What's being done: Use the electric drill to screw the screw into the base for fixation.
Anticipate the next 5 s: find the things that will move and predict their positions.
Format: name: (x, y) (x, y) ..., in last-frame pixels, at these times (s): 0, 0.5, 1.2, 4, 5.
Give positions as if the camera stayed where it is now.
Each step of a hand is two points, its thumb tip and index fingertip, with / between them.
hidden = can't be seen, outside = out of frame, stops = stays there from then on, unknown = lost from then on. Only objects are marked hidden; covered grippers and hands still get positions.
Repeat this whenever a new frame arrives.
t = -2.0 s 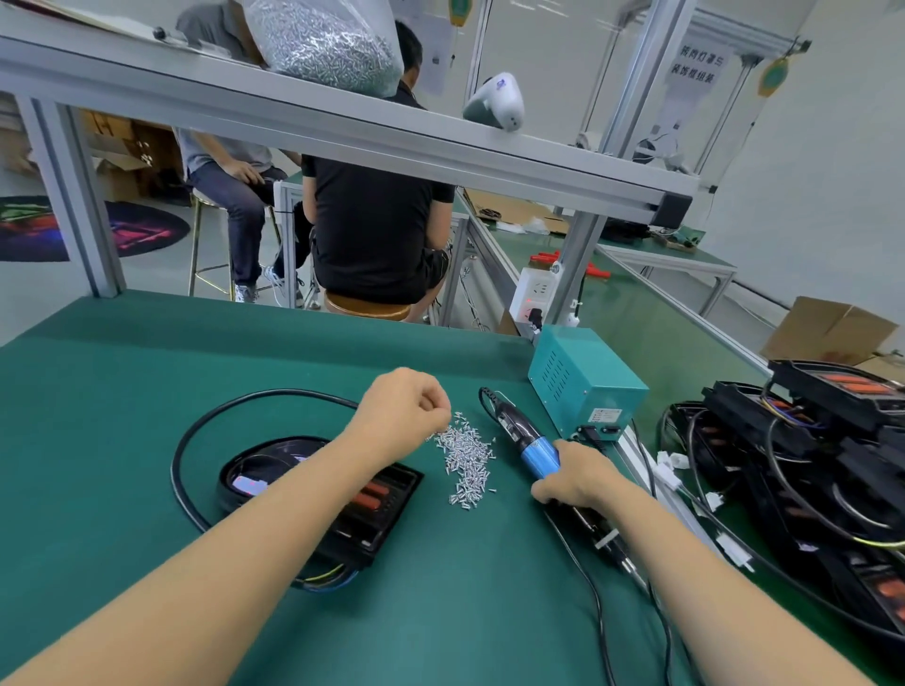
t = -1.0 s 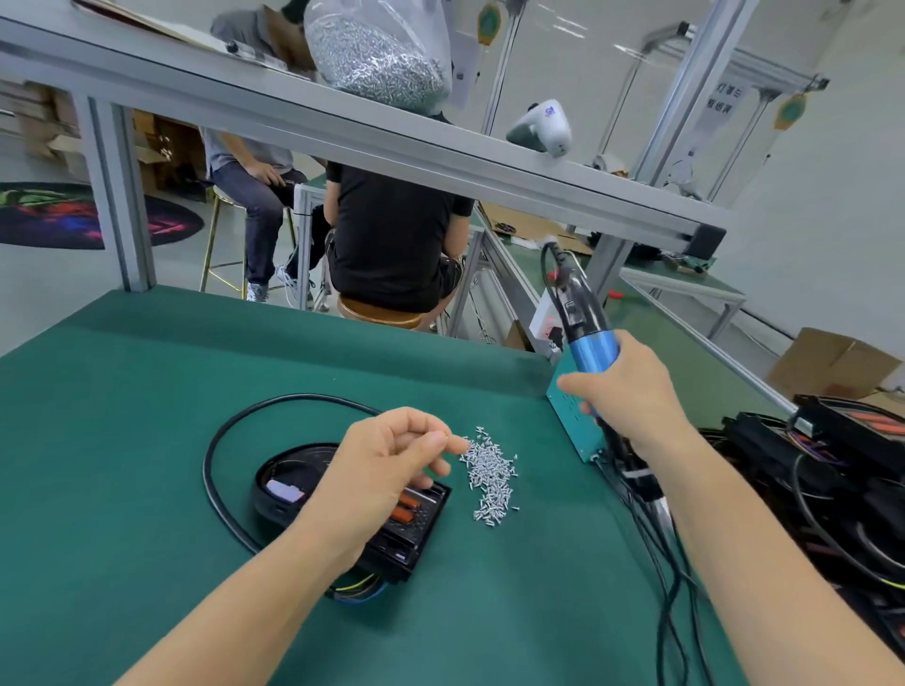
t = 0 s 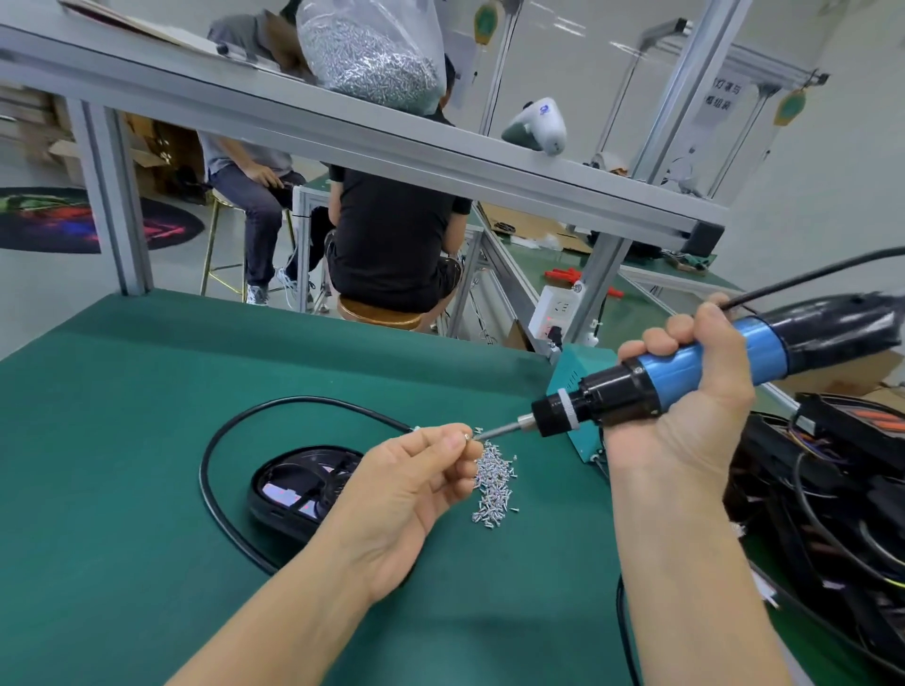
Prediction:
blue and black electric screwdriver: (707, 365) (684, 362) (641, 372) (481, 376) (458, 382)
black base with orange strips and cable: (334, 498) (334, 498) (334, 498) (378, 511) (384, 505)
small silver screw: (471, 438) (455, 436) (427, 420) (351, 449) (337, 449)
left hand: (464, 443)/(473, 435) (452, 442)/(465, 435) (420, 423)/(428, 415) (343, 445)/(344, 431) (347, 440)/(343, 427)
right hand: (684, 303)/(708, 299) (657, 302)/(686, 294) (599, 328)/(655, 296) (440, 349)/(480, 316) (417, 369)/(434, 361)

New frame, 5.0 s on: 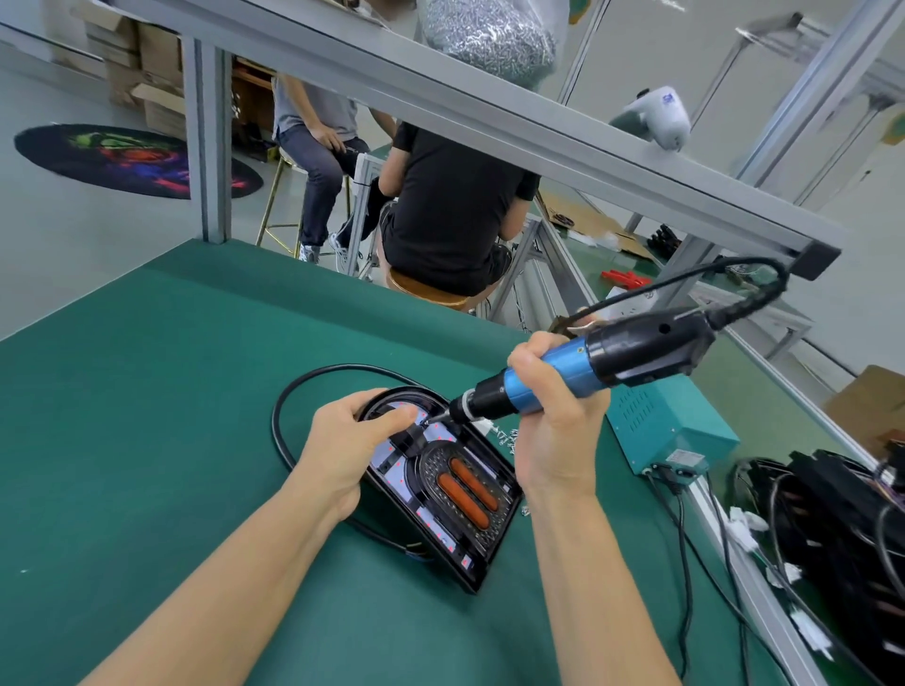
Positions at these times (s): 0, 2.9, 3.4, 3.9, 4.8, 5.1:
blue and black electric screwdriver: (554, 376) hidden hidden (799, 675) (800, 501) (764, 490)
black base with orange strips and cable: (444, 484) (406, 453) stops
small silver screw: hidden hidden hidden hidden (478, 424) (475, 447)
left hand: (416, 415)/(413, 401) (524, 406)/(536, 397) unknown

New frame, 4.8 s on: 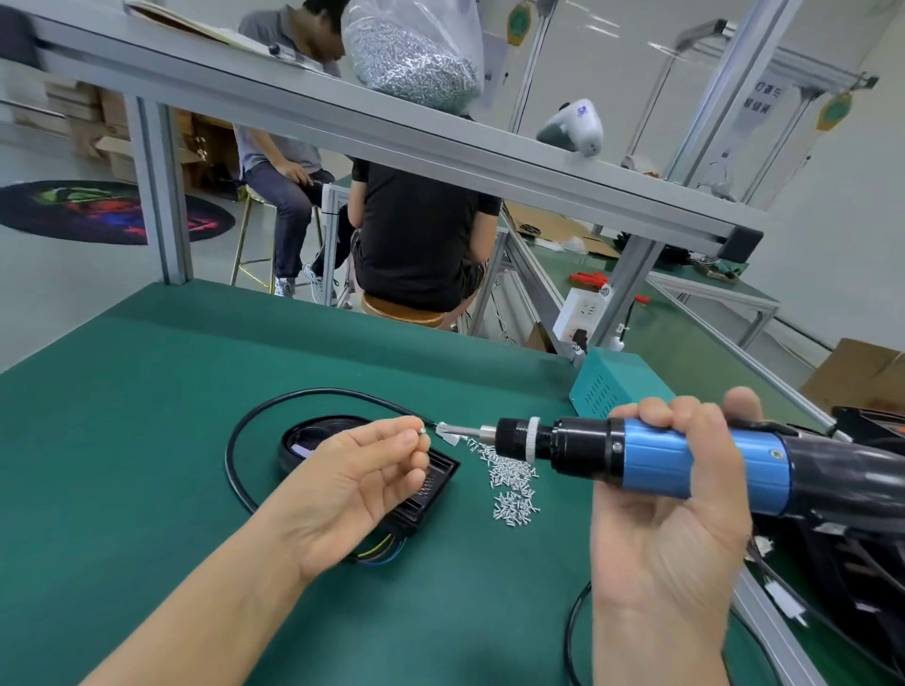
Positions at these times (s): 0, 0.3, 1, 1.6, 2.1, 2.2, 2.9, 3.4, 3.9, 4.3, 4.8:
blue and black electric screwdriver: (703, 465) (673, 460) (712, 479) (732, 503) (779, 535) (786, 538) (798, 550) (788, 543) (767, 511) (684, 439) (608, 400)
small silver screw: (423, 430) (421, 452) (468, 502) (499, 535) stops
small silver screw: hidden hidden hidden hidden hidden hidden hidden hidden hidden (445, 420) (410, 405)
left hand: (418, 444)/(429, 432) (422, 445)/(431, 437) (443, 431)/(462, 429) (455, 460)/(475, 421) (507, 513)/(525, 513) (503, 507)/(522, 501) (496, 492)/(500, 499) (501, 466)/(511, 467) (503, 445)/(503, 442) (441, 416)/(452, 413) (411, 400)/(416, 407)
right hand: (679, 404)/(742, 391) (646, 402)/(703, 386) (679, 420)/(745, 414) (698, 441)/(761, 441) (741, 471)/(809, 480) (746, 474)/(817, 483) (763, 487)/(828, 489) (750, 480)/(818, 479) (737, 451)/(796, 448) (656, 387)/(706, 380) (580, 352)/(623, 342)

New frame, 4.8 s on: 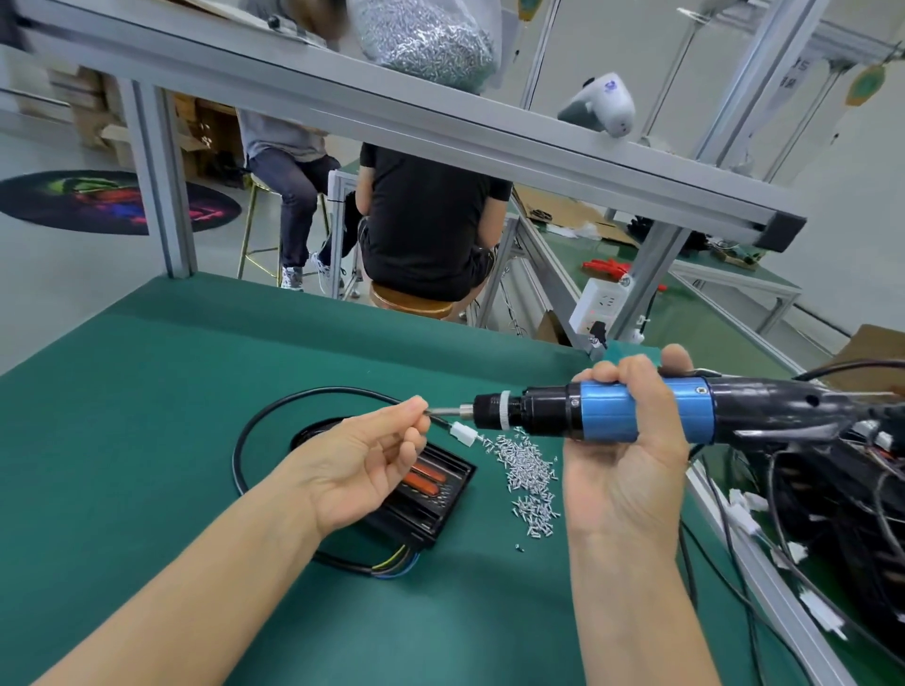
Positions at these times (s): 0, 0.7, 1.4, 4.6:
blue and black electric screwdriver: (646, 410) (653, 408) (611, 426) (753, 516)
small silver screw: (426, 412) (433, 414) (461, 465) hidden
left hand: (427, 407)/(432, 414) (436, 404)/(438, 424) (439, 456)/(422, 476) (507, 440)/(518, 435)
right hand: (614, 357)/(663, 345) (616, 357)/(666, 343) (577, 394)/(613, 369) (713, 460)/(759, 461)

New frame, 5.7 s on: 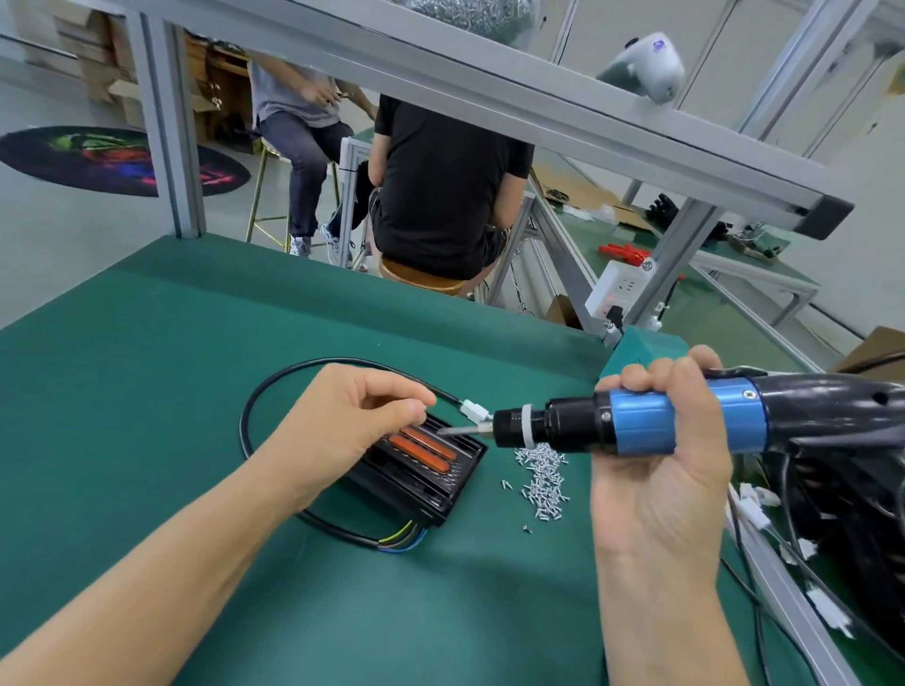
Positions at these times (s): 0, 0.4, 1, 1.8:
blue and black electric screwdriver: (687, 419) (614, 443) (611, 443) (705, 497)
left hand: (422, 413)/(436, 409) (415, 413)/(419, 426) stops
right hand: (655, 360)/(695, 351) (582, 402)/(617, 377) (577, 401)/(611, 394) (680, 439)/(719, 433)

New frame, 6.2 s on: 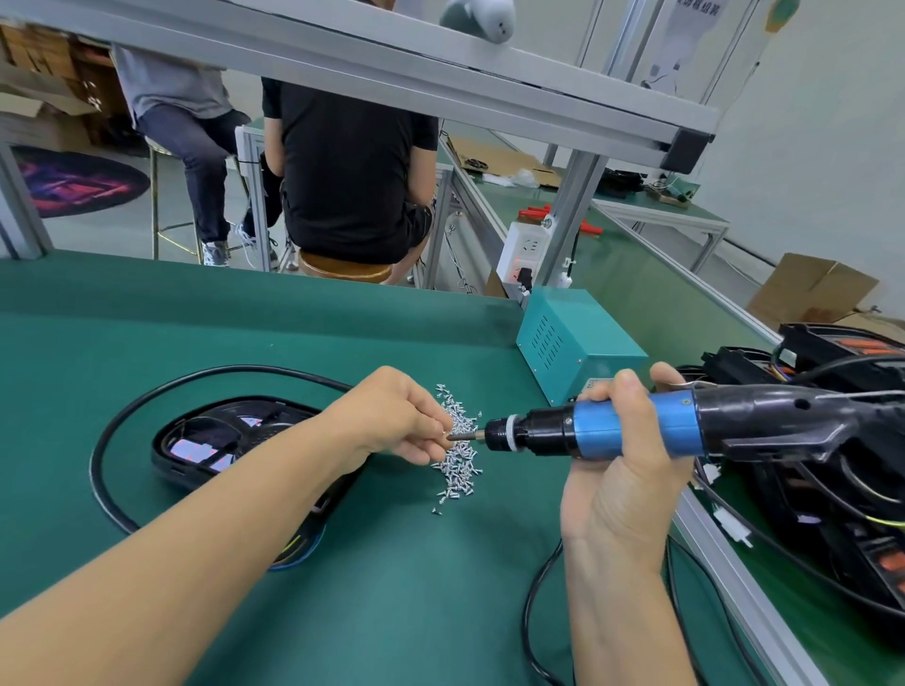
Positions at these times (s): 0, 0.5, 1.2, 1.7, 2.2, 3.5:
blue and black electric screwdriver: hidden hidden (606, 395) (464, 382) (312, 370) (251, 377)
black base with orange strips and cable: (259, 455) (259, 455) (259, 455) (263, 470) (241, 483) (241, 481)
small silver screw: (448, 436) (450, 436) (391, 424) (237, 466) (126, 481) (98, 500)
left hand: (432, 431)/(444, 432) (438, 432)/(450, 433) (157, 413)/(108, 407) (196, 448)/(214, 439) (180, 453)/(204, 421) (183, 452)/(207, 424)

